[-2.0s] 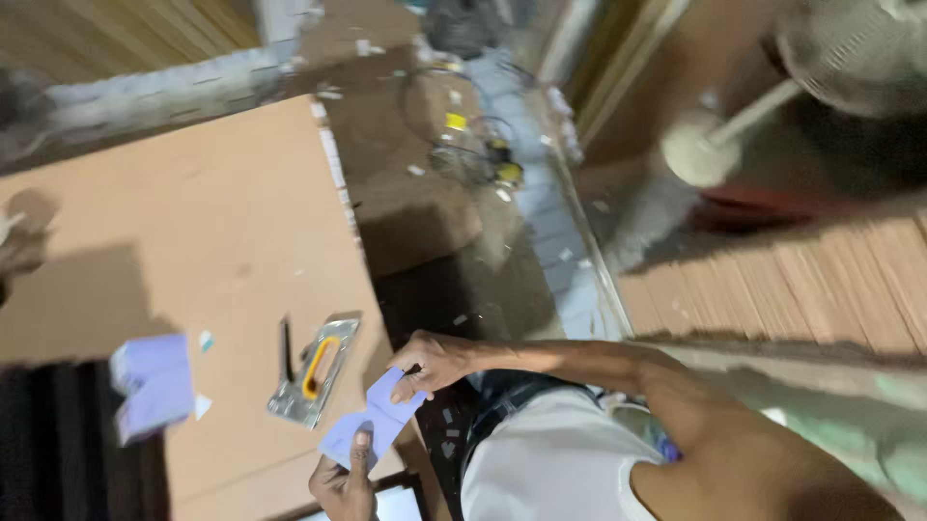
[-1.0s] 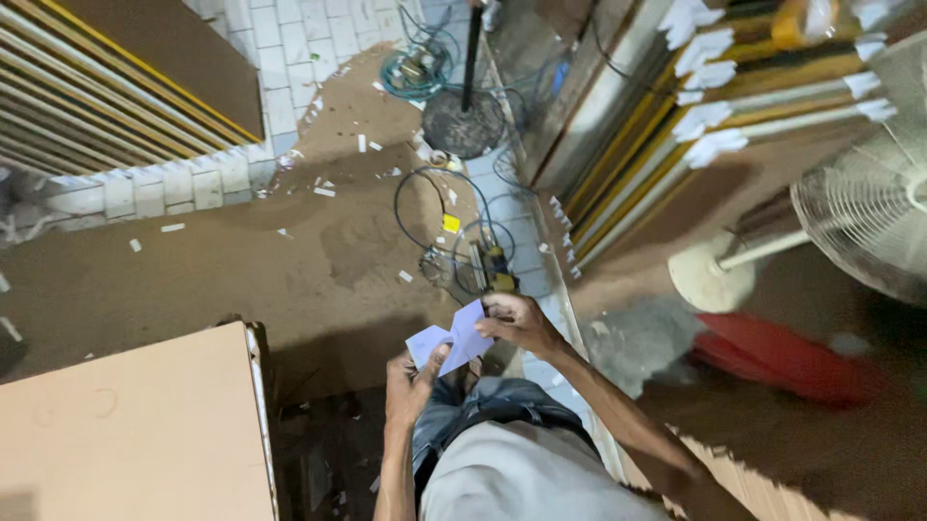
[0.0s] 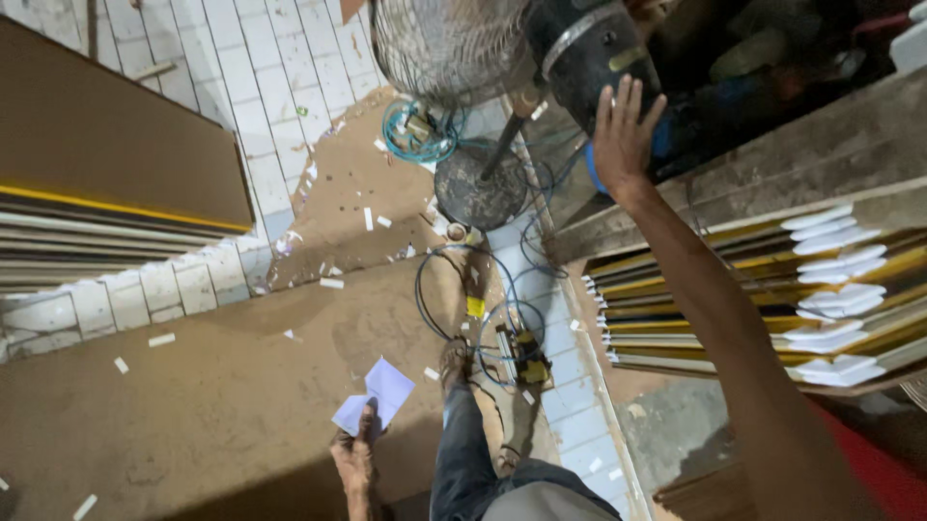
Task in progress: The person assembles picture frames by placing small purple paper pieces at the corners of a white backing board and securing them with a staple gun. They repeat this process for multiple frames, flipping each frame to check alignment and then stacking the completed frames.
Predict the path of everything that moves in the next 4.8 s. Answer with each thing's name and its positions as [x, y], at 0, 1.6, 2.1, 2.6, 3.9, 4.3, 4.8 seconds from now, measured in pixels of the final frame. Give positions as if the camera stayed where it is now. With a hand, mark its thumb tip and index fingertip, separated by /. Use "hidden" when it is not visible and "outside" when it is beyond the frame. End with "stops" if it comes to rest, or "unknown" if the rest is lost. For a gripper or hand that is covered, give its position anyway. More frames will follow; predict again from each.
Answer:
purple paper corner piece: [374, 398] [391, 416] outside outside outside outside outside
large black pedestal fan: [500, 51] [579, 39] stops
left hand: [365, 409]/[370, 406] [385, 427]/[394, 424] outside outside outside outside outside
right hand: [609, 121]/[609, 83] [658, 139]/[717, 92] [490, 423]/[485, 382] outside outside outside outside

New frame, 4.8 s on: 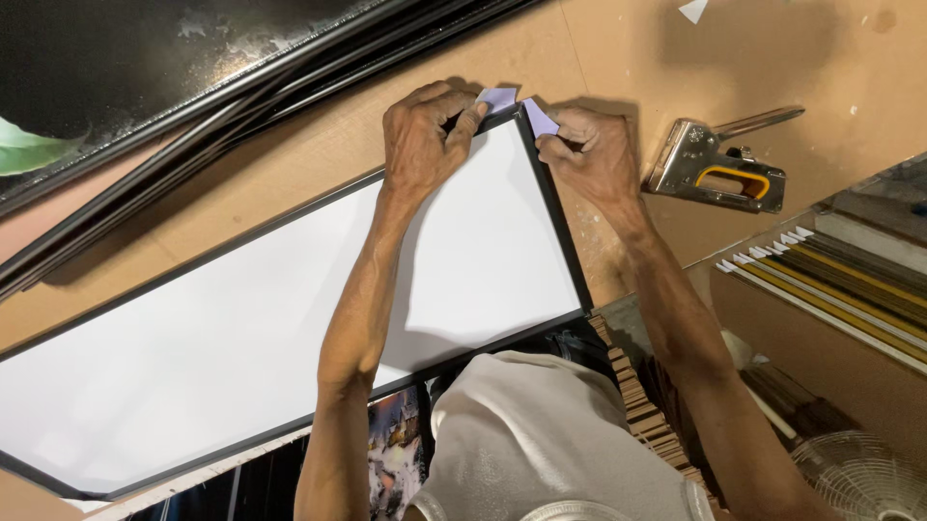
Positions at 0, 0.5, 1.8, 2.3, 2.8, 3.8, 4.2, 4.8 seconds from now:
purple paper corner piece: [520, 107] [521, 110] [517, 96] [481, 106] [447, 116] [501, 97] [500, 105] [497, 116]
metal staple gun with yellow grip: [720, 165] [720, 165] [720, 165] [671, 159] [664, 173] [597, 59] [585, 78] [565, 77]
left hand: [480, 108]/[474, 107] [502, 122]/[497, 112] [553, 123]/[493, 87] unknown
right hand: [544, 138]/[541, 119] [533, 134]/[533, 124] [521, 107]/[525, 75] [647, 192]/[699, 107] [647, 175]/[641, 147] [691, 45]/[667, 19] [657, 67]/[631, 30] [619, 56]/[611, 35]

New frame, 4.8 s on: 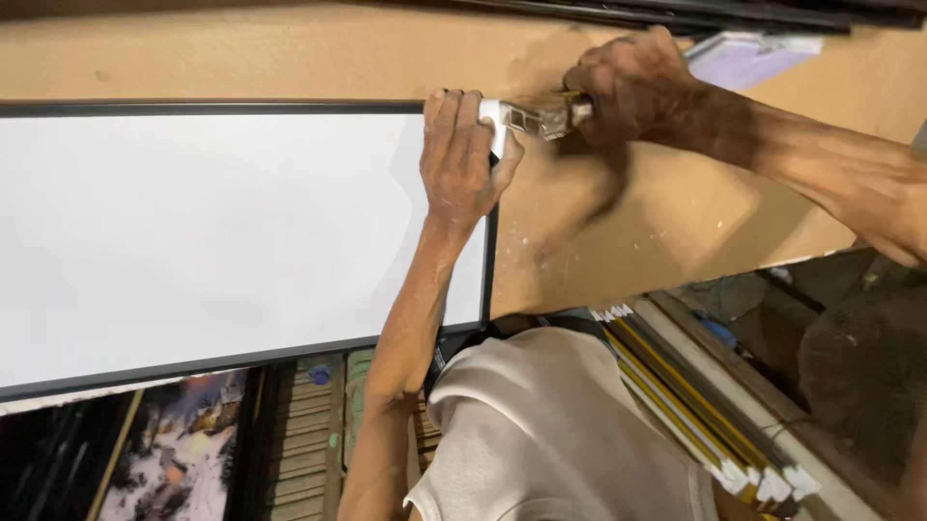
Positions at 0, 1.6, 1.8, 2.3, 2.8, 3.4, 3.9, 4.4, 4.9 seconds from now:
purple paper corner piece: [491, 119] [465, 12] stops
purple paper corner piece: hidden hidden [611, 288] [535, 279] [483, 276] [484, 275] [484, 274] [482, 272] [489, 276]
metal staple gun with yellow grip: [558, 114] [687, 218] stops
black picture frame with blue print: [225, 239] [235, 245] [259, 307] stops
left hand: [504, 123]/[486, 119] [442, 273]/[437, 261] [517, 317]/[501, 291] [521, 345]/[499, 329] [468, 304]/[463, 291] [460, 296]/[456, 285] [455, 298]/[455, 286] [458, 293]/[455, 284] [462, 294]/[459, 284]
right hand: [593, 119]/[593, 99] [802, 168]/[844, 102] [640, 290]/[617, 233] [554, 270]/[553, 246] [520, 248]/[517, 241] [506, 238]/[507, 231] [505, 237]/[502, 228] [504, 235]/[505, 226] [517, 265]/[494, 231]

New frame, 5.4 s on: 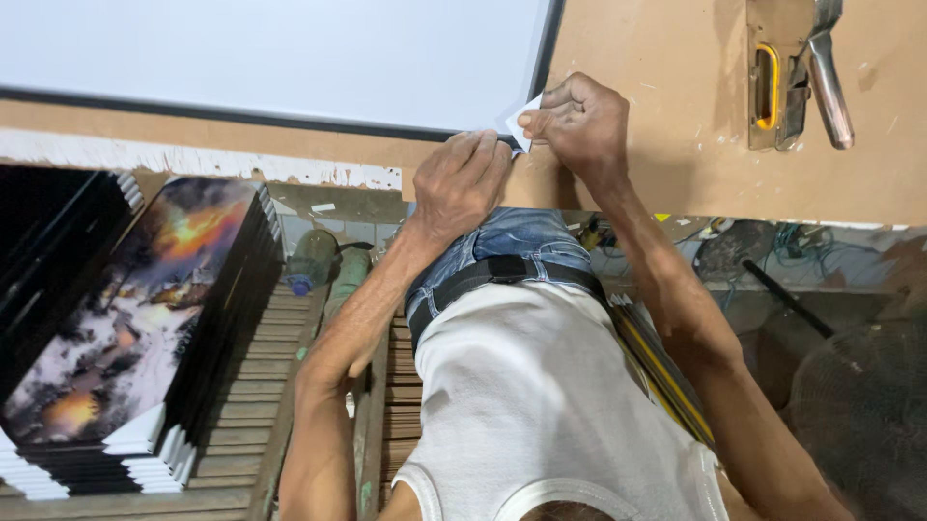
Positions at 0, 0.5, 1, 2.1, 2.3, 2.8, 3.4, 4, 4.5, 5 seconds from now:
purple paper corner piece: [521, 124] [519, 133] [510, 144] [532, 157] [533, 158] [534, 161] [530, 149] stops
metal staple gun with yellow grip: [794, 75] [794, 75] [794, 75] [586, 201] [578, 199] [573, 192] [639, 144] stops
black picture frame with blue print: [268, 61] [268, 61] [268, 61] [268, 61] [268, 61] [268, 61] [268, 61] outside [35, 54] [248, 86]
left hand: [502, 157]/[501, 148] [509, 131]/[505, 128] [485, 161]/[529, 141] [510, 167]/[525, 167] [512, 168]/[522, 165] [522, 173]/[528, 169] [459, 129]/[440, 106] [265, 52]/[272, 79] [287, 116]/[296, 120] [287, 163]/[303, 128]
right hand: [529, 113]/[542, 105] [517, 155]/[538, 134] [523, 147]/[541, 156] [602, 248]/[606, 208] [591, 249]/[599, 206] [580, 219]/[589, 189] [650, 61]/outside outside outside [636, 69]/[681, 48]

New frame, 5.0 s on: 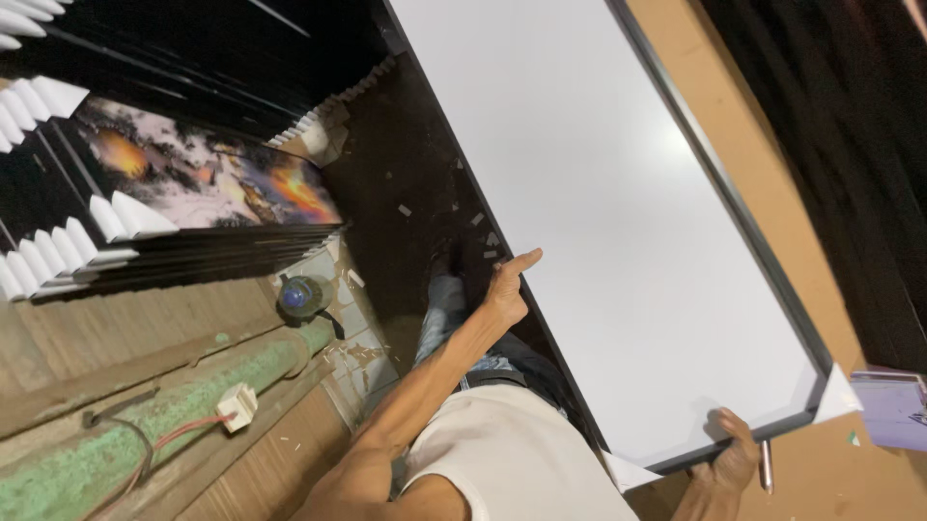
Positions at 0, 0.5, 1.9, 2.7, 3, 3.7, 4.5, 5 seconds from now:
black picture frame with blue print: [608, 217] [545, 179] [284, 211] stops
black picture frame with floral print: hidden hidden hidden [918, 166] outside [688, 106] [593, 119] [561, 136]
left hand: [539, 252]/[540, 250] [458, 217]/[494, 225] [342, 205]/[351, 205] [799, 129]/[848, 111] [894, 52]/[896, 59] [637, 2]/outside [633, 13]/outside [650, 89]/[653, 66]
right hand: [717, 410]/[740, 425] [799, 189]/[800, 178] [311, 129]/[317, 109] [897, 296]/outside outside [765, 156]/[807, 115] [757, 430]/[814, 450] [784, 452]/[829, 502]

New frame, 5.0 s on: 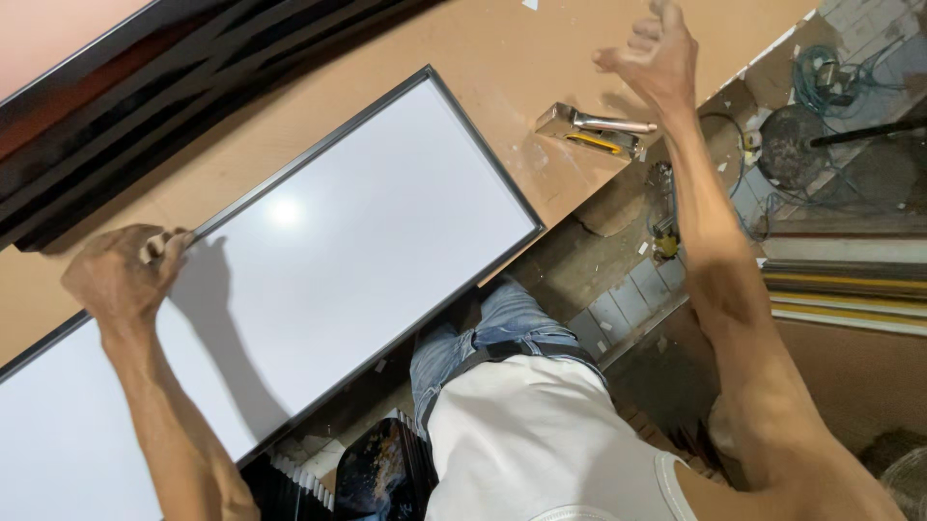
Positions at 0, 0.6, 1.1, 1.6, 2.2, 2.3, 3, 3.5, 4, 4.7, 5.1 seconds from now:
purple paper corner piece: hidden outside outside [472, 99] [440, 95] [438, 99] [434, 101] [435, 102] [431, 100] [445, 105] [436, 97]
left hand: [191, 233]/[160, 231] [321, 202]/[313, 204] [352, 180]/[347, 176] [438, 125]/[437, 129] [403, 87]/[400, 90] [402, 91]/[400, 93] [403, 103]/[397, 108] [427, 117]/[415, 95] [424, 104]/[422, 87] [437, 120]/[432, 78] [490, 132]/[431, 95]
right hand: [595, 56]/[643, 6] outside outside [475, 142]/[522, 59] [468, 103]/[468, 76] [467, 111]/[467, 88] [460, 117]/[456, 117] [452, 118]/[453, 116] [449, 119]/[440, 87] [456, 115]/[461, 114] [449, 106]/[436, 78]

